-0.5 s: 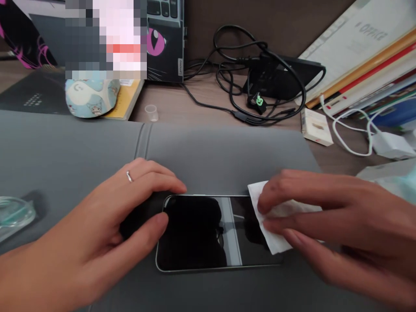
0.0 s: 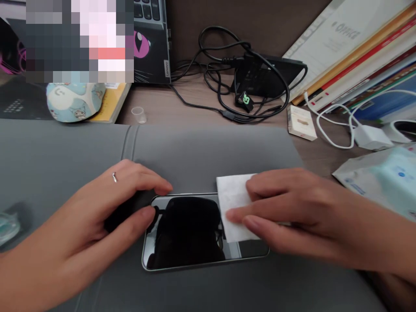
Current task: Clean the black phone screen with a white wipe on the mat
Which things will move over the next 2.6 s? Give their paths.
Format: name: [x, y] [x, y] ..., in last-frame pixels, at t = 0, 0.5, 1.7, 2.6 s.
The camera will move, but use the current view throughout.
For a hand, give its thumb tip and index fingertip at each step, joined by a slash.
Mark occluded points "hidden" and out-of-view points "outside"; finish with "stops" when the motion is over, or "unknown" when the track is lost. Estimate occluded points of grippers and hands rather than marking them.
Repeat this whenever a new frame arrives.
white wipe: [242, 208] [252, 206] [238, 203] [265, 249]
right hand: [242, 221]/[269, 240] [250, 211]/[277, 233] [235, 203]/[246, 218] [245, 237]/[284, 252]

